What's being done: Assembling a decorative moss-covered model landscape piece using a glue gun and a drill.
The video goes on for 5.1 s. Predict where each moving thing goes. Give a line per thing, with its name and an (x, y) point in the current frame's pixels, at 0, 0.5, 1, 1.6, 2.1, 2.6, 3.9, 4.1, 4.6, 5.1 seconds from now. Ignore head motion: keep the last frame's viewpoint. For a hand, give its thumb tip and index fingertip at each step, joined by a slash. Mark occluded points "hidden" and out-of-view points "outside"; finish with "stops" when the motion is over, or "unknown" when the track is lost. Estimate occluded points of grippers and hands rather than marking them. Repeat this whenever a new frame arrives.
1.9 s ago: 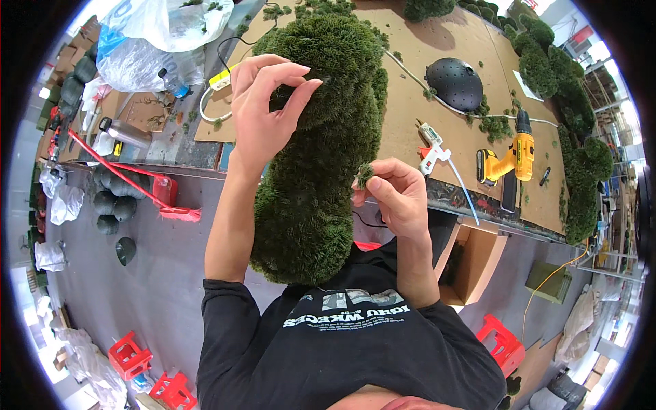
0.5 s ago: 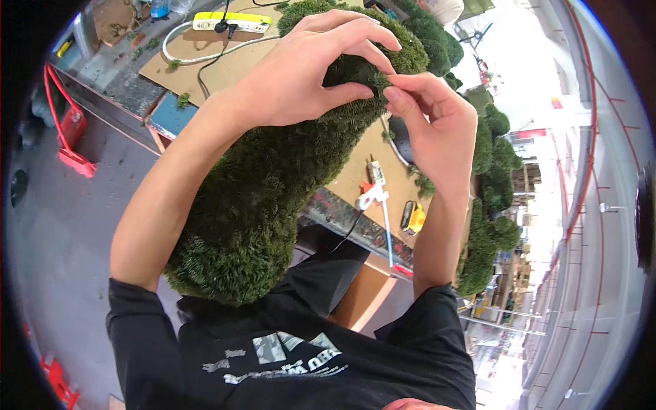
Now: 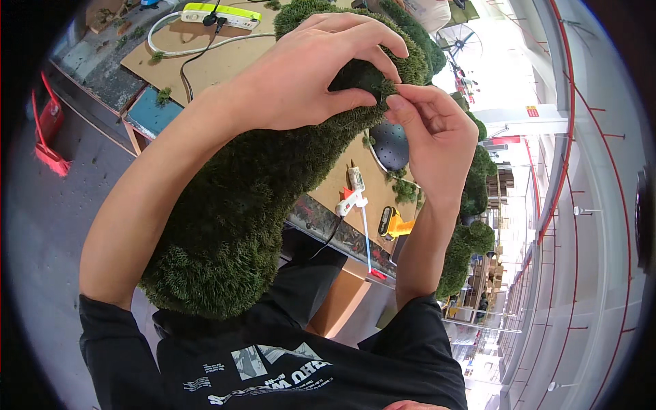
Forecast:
small green moss tuft: (388, 91) (387, 89) (389, 85) (387, 82) (384, 80) (389, 77) hidden hidden hidden hidden
left hand: (368, 88)/(398, 57) (366, 96)/(397, 61) (368, 98)/(393, 66) (369, 95)/(398, 56) (368, 96)/(400, 47) (368, 97)/(401, 46) (367, 97)/(393, 54) (369, 96)/(396, 53) (359, 94)/(388, 61) (355, 93)/(387, 78)
right hand: (392, 99)/(395, 88) (390, 96)/(393, 89) (393, 91)/(396, 82) (392, 88)/(393, 83) (391, 87)/(393, 83) (390, 87)/(404, 80) (388, 82)/(397, 33) (385, 81)/(396, 35) (375, 78)/(405, 27) (388, 71)/(406, 29)

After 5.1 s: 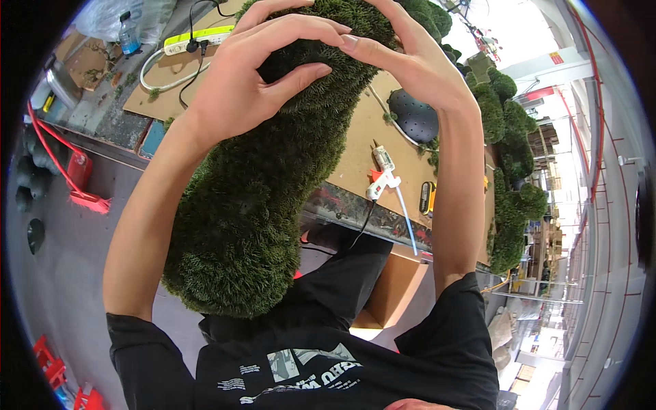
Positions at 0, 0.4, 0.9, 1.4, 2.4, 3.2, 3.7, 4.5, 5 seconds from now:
left hand: (318, 69)/(339, 41) (314, 70)/(326, 61) (309, 69)/(318, 64) (304, 69)/(321, 62) (315, 56)/(304, 15) (311, 52)/outside (310, 54)/(308, 3) (223, 23)/(239, 19) (92, 180)/(101, 188)
right hand: (344, 35)/outside (344, 33)/outside (338, 36)/outside (339, 36)/outside (341, 38)/outside (344, 42)/outside (356, 25)/outside (360, 29)/(351, 0) (417, 47)/(406, 25)

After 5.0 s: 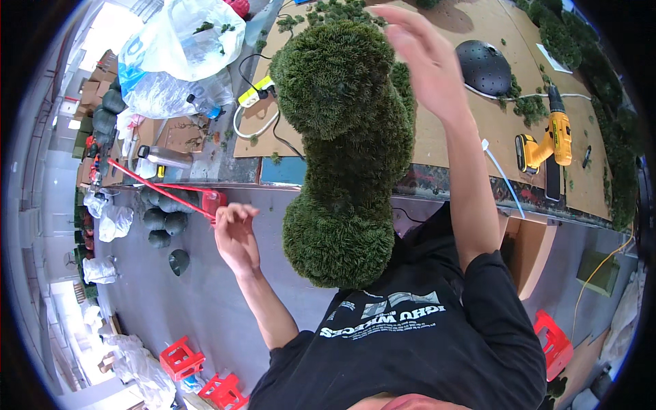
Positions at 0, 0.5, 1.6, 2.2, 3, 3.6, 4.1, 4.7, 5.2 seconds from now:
left hand: (225, 215)/(233, 218) (252, 225)/(257, 223) (343, 234)/(331, 224) (383, 244)/(373, 233) (383, 237)/(375, 234) (387, 243)/(381, 238) (387, 239)/(383, 219) (380, 232)/(373, 224) (409, 226)/(403, 219)
right hand: (391, 37)/(374, 19) (433, 142)/(421, 136) (379, 243)/(376, 226) (393, 246)/(393, 237) (394, 241)/(406, 232) (396, 239)/(399, 231) (396, 232)/(390, 226) (392, 233)/(375, 235) (417, 227)/(406, 226)

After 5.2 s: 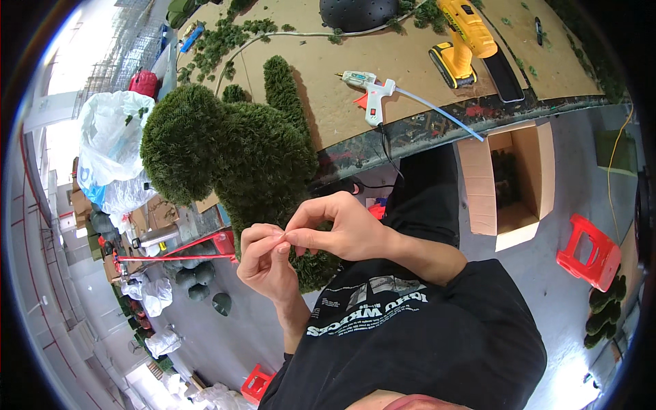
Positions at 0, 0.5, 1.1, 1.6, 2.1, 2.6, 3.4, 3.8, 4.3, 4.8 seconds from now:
yellow cordless drill: (466, 36) (466, 36) (479, 23) (472, 117) (297, 184) (255, 206) (256, 205) (251, 208) (253, 210) (253, 213)
left hand: (285, 242)/(280, 237) (348, 225)/(347, 223) (223, 253)/(226, 253) (182, 164)/(150, 148) (182, 169)/(153, 150) (184, 168)/(153, 150) (184, 172)/(153, 152) (187, 170)/(146, 142) stops
right hand: (291, 241)/(287, 242) (468, 84)/(471, 78) (452, 29)/(454, 16) (461, 114)/(433, 64) (313, 201)/(301, 175) (278, 212)/(268, 201) (282, 219)/(266, 202) (284, 219)/(262, 194) (282, 223)/(268, 188) (278, 228)/(271, 191)

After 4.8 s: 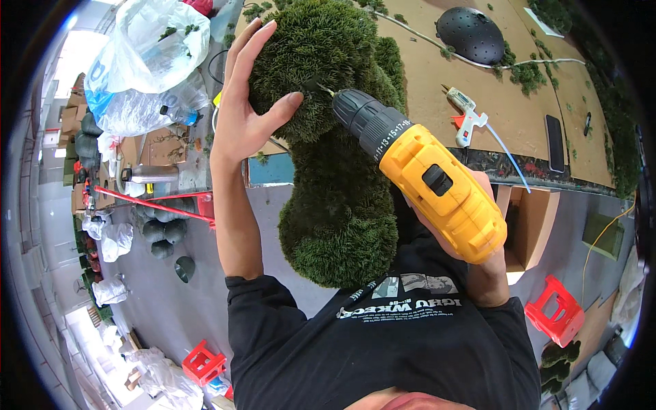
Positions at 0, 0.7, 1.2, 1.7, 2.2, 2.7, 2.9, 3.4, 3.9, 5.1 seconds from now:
yellow cordless drill: (436, 187) (410, 178) (306, 172) (255, 177) (553, 198) (560, 115) (549, 100) stops
left hand: (296, 95)/(276, 26) (304, 87)/(284, 27) (304, 94)/(283, 26) (304, 94)/(285, 26) (303, 92)/(285, 29) (284, 91)/(266, 30) (283, 93)/(265, 34) (296, 209)/(288, 196) (323, 217)/(313, 207) (237, 189)/(229, 179)
right hand: (412, 211)/(425, 169) (432, 199)/(447, 167) (444, 189)/(437, 145) (431, 186)/(450, 147) (538, 203)/(548, 179) (534, 91)/(539, 82) (524, 83)/(528, 80) (530, 108)/(542, 98) (532, 170)/(540, 160) (330, 97)/(325, 84)

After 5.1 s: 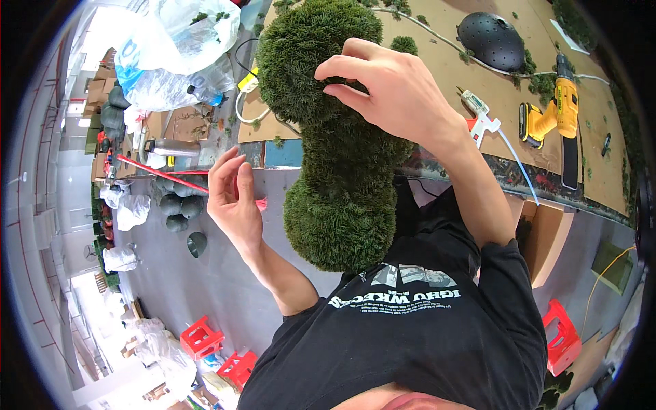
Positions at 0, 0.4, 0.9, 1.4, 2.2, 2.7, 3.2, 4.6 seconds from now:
white hot glue gun: (480, 118) (480, 118) (480, 118) (480, 118) (480, 118) (480, 118) (480, 118) (445, 112)
left hand: (246, 165)/(240, 155) (238, 168)/(240, 161) (260, 115)/(259, 106) (286, 105)/(279, 91) (323, 87)/(329, 60) (321, 88)/(329, 59) (323, 88)/(330, 61) (328, 83)/(330, 61)
right hand: (332, 88)/(326, 75) (387, 117)/(391, 108) (379, 87)/(402, 99) (329, 86)/(356, 99) (334, 84)/(360, 96) (336, 82)/(363, 97) (337, 77)/(364, 93) (438, 149)/(421, 122)

